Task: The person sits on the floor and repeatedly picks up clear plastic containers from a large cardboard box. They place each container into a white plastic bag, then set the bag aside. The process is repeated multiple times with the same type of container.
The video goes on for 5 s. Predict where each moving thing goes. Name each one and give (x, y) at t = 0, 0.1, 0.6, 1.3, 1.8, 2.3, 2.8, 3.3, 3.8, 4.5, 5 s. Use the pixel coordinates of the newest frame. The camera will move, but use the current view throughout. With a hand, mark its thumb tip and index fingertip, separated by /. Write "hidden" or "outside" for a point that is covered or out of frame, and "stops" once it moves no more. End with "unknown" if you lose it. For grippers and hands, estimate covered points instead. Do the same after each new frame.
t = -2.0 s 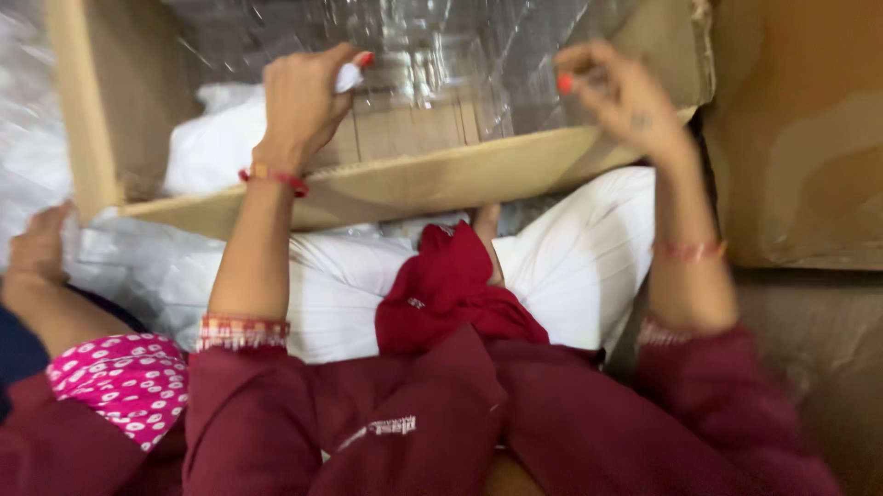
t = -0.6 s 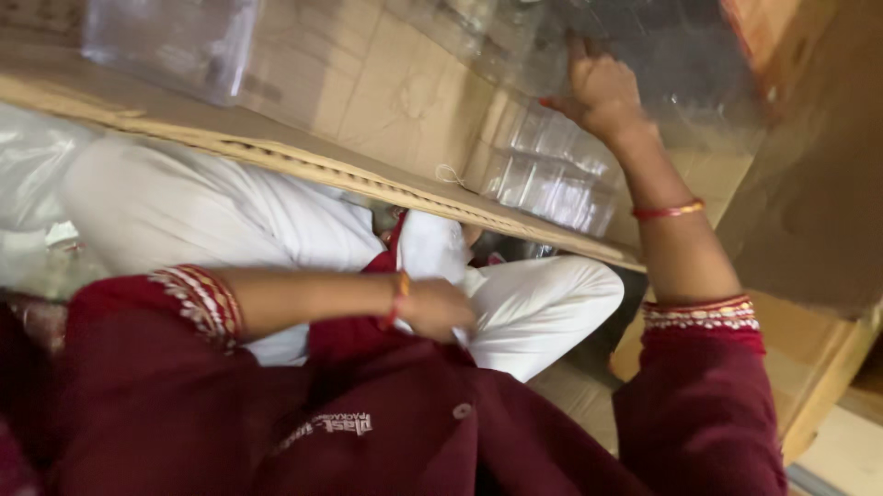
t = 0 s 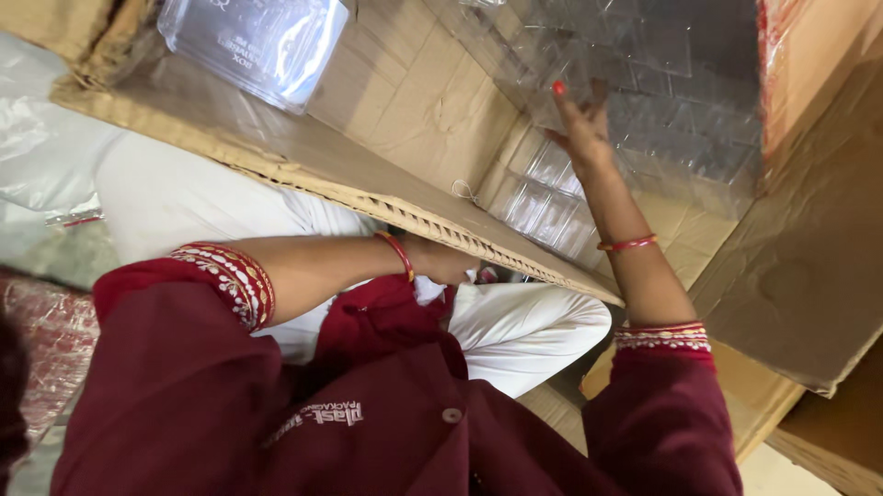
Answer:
clear hinged plastic container: hidden hidden (704, 224) (489, 371) (477, 363) (481, 360) (476, 357) (483, 344) (491, 356) (611, 333) hidden
bundle of white plastic bags: (430, 289) (433, 290) (479, 281) (418, 403) (397, 397) (393, 398) (397, 394) (402, 378) (397, 394) (427, 401) (389, 332)
left hand: (458, 280)/(459, 266) (462, 278)/(464, 266) (501, 304)/(513, 278) (457, 392)/(470, 327) (441, 361)/(448, 322) (448, 359)/(450, 323) (462, 370)/(457, 317) (467, 358)/(454, 307) (466, 364)/(462, 316) (468, 383)/(484, 318) (443, 318)/(451, 291)
right hand: (559, 93)/(595, 80) (551, 92)/(597, 77) (661, 301)/(751, 199) (508, 435)/(542, 322) (542, 429)/(517, 309) (538, 429)/(525, 310) (502, 415)/(516, 308) (497, 406)/(522, 311) (541, 416)/(531, 309) (571, 330)/(643, 356) (580, 309)/(626, 322)

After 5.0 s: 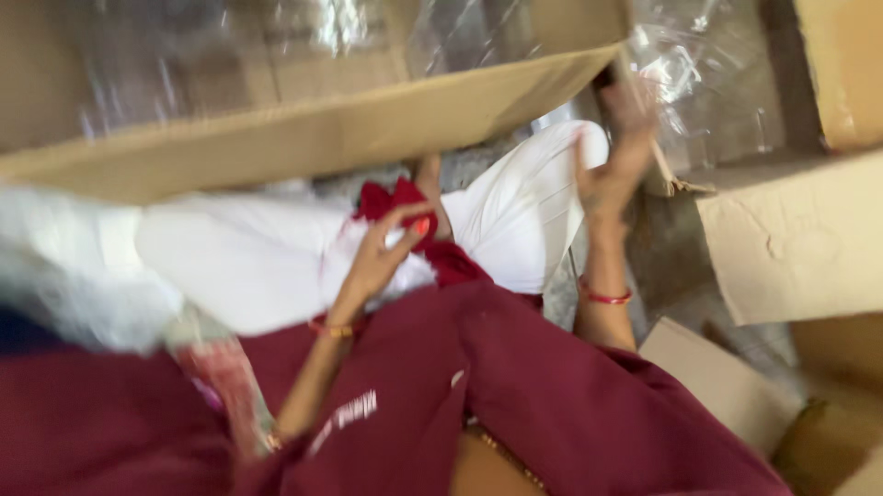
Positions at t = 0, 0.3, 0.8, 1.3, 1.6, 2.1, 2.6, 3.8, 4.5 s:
bundle of white plastic bags: (393, 269) (359, 277) (355, 265) (359, 269) (358, 268) (356, 277) (350, 276) (392, 267) (388, 274)
worn open cardboard box: (752, 103) (752, 103) (752, 103) (752, 103) (752, 103) (720, 90) (704, 83) (712, 94) (712, 94)
left hand: (421, 230)/(425, 211) (353, 214)/(375, 214) (339, 204)/(360, 204) (344, 206)/(367, 207) (347, 205)/(368, 206) (339, 215)/(360, 214) (335, 214)/(353, 213) (390, 213)/(407, 212) (377, 225)/(398, 218)
right hand: (583, 133)/(618, 97) (513, 174)/(518, 147) (496, 169)/(497, 156) stops

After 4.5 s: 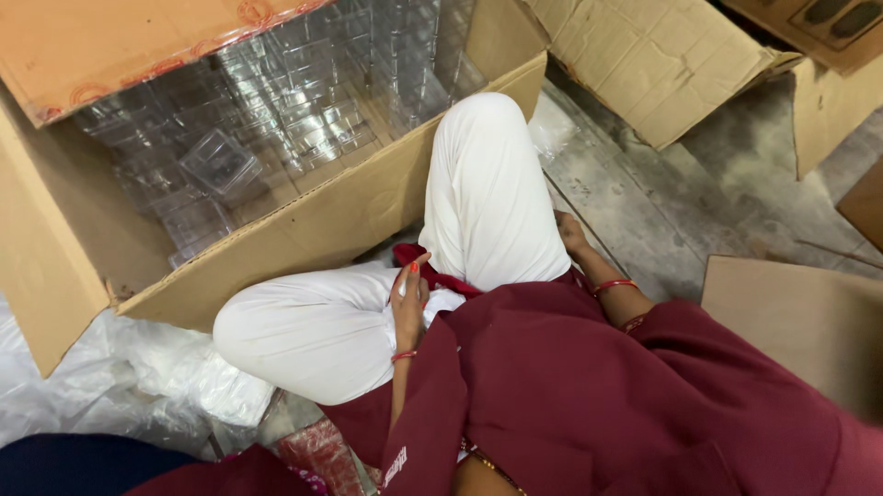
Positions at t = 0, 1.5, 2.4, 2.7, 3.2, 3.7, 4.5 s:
bundle of white plastic bags: (439, 306) (423, 317) (430, 312) (431, 309) (435, 308) (442, 301) (445, 294)
green cutter: hidden (558, 219) (591, 232) (572, 232) (570, 247) hidden hidden
left hand: (414, 264)/(430, 256) (386, 271)/(406, 263) (392, 265)/(410, 258) (391, 264)/(410, 256) (393, 263)/(411, 254) (402, 257)/(419, 247) (413, 248)/(428, 239)
right hand: (531, 225)/(534, 210) (565, 221)/(567, 216) (582, 233)/(593, 236) (572, 246)/(582, 226) (557, 276)/(554, 265) (566, 270)/(568, 258) (557, 247)/(570, 225)

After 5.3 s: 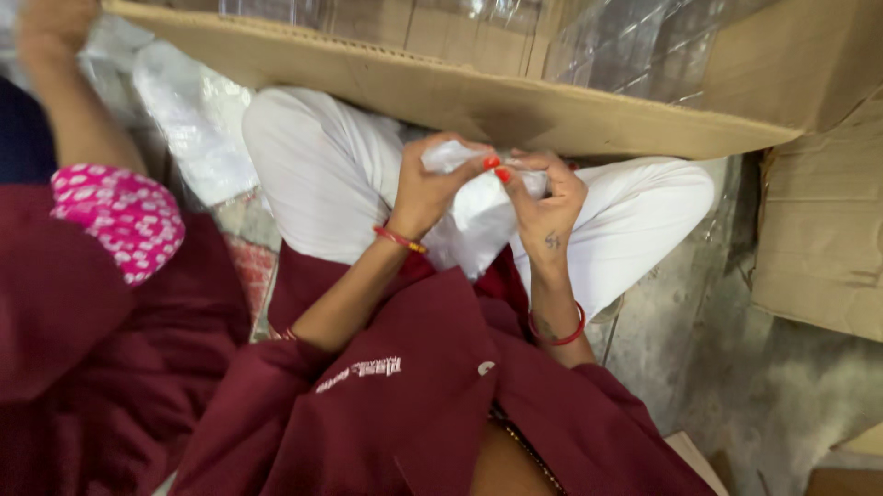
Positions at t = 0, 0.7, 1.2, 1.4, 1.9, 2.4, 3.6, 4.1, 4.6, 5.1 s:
bundle of white plastic bags: (473, 218) (485, 225) (564, 83) (539, 57) (548, 95) (556, 61) (228, 172) (388, 159) (444, 201) (471, 198)
thin translucent plastic bag: hidden (494, 186) (668, 31) (628, 13) (617, 56) outside (231, 138) hidden hidden hidden
clear plastic container: hidden hidden hidden hidden (636, 61) (645, 4) (245, 163) hidden hidden hidden
left hand: (488, 159)/(487, 147) (491, 151)/(491, 161) outside outside (609, 25)/(587, 37) outside (124, 106)/(140, 115) (369, 137)/(390, 131) (453, 172)/(450, 165) (476, 170)/(477, 156)
right hand: (501, 169)/(516, 158) (534, 166)/(522, 169) (745, 4)/outside (669, 17)/outside (648, 40)/(648, 14) outside (422, 185)/(412, 176) (440, 218)/(451, 152) (474, 194)/(492, 160) (503, 172)/(508, 164)

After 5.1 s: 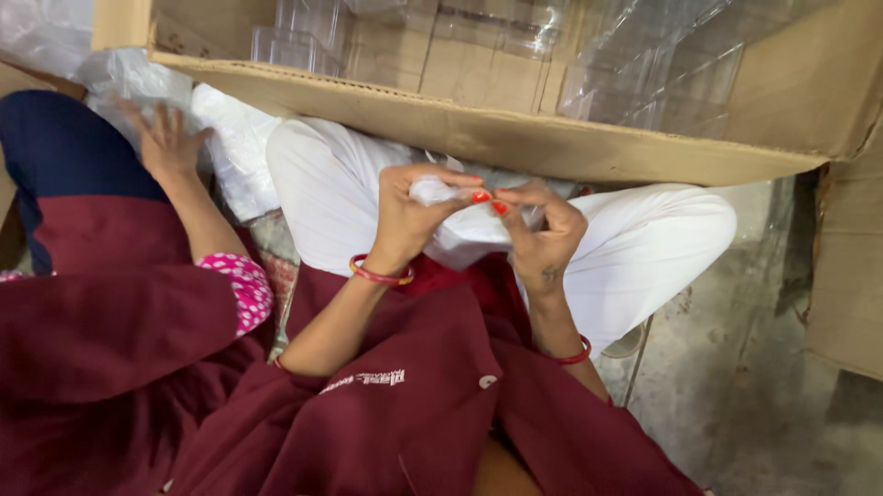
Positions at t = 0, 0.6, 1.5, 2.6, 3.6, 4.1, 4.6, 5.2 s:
bundle of white plastic bags: (466, 225) (468, 242) (395, 23) (408, 188) (252, 190) (389, 257) (390, 247) (418, 250)
thin translucent plastic bag: hidden (482, 201) outside (444, 214) hidden hidden hidden hidden
clear plastic container: hidden hidden outside (439, 237) hidden hidden hidden hidden
left hand: (473, 196)/(473, 183) (476, 165)/(471, 192) outside (387, 142)/(422, 157) (204, 130)/(193, 118) (400, 219)/(417, 166) (394, 194)/(395, 181) (404, 180)/(416, 204)
right hand: (498, 199)/(504, 191) (492, 209)/(502, 206) outside (539, 180)/(523, 177) (402, 266)/(390, 247) (401, 234)/(414, 163) (422, 205)/(428, 204) (458, 201)/(456, 210)

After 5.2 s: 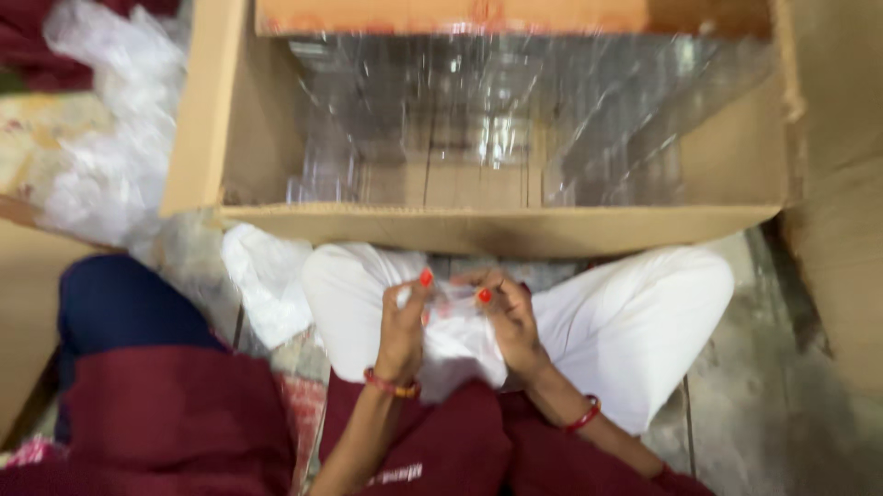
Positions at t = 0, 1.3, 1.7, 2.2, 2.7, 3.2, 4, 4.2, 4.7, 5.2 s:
bundle of white plastic bags: (453, 347) (544, 193) (534, 178) (513, 333) (354, 388) (396, 392) (263, 291) (327, 300) (453, 341) (452, 356)
thin translucent plastic bag: (455, 306) (614, 97) (608, 106) (565, 340) (384, 377) (425, 370) hidden hidden hidden hidden
clear plastic container: hidden (627, 82) (619, 76) (554, 253) (394, 405) (433, 390) hidden hidden hidden hidden
left hand: (430, 283)/(443, 303) (601, 72)/(604, 64) (587, 64)/(597, 54) (514, 272)/(523, 252) (334, 334)/(351, 335) (374, 329)/(392, 319) (245, 238)/(231, 249) (346, 266)/(315, 247) (451, 297)/(457, 287) (451, 300)/(452, 318)
right hand: (484, 294)/(482, 302) (686, 80)/(682, 52) (674, 91)/(659, 66) (596, 274)/(599, 248) (413, 321)/(389, 317) (473, 297)/(462, 273) (480, 321)/(473, 324) (455, 326)/(449, 311) (476, 303)/(475, 299) (481, 318)/(481, 323)

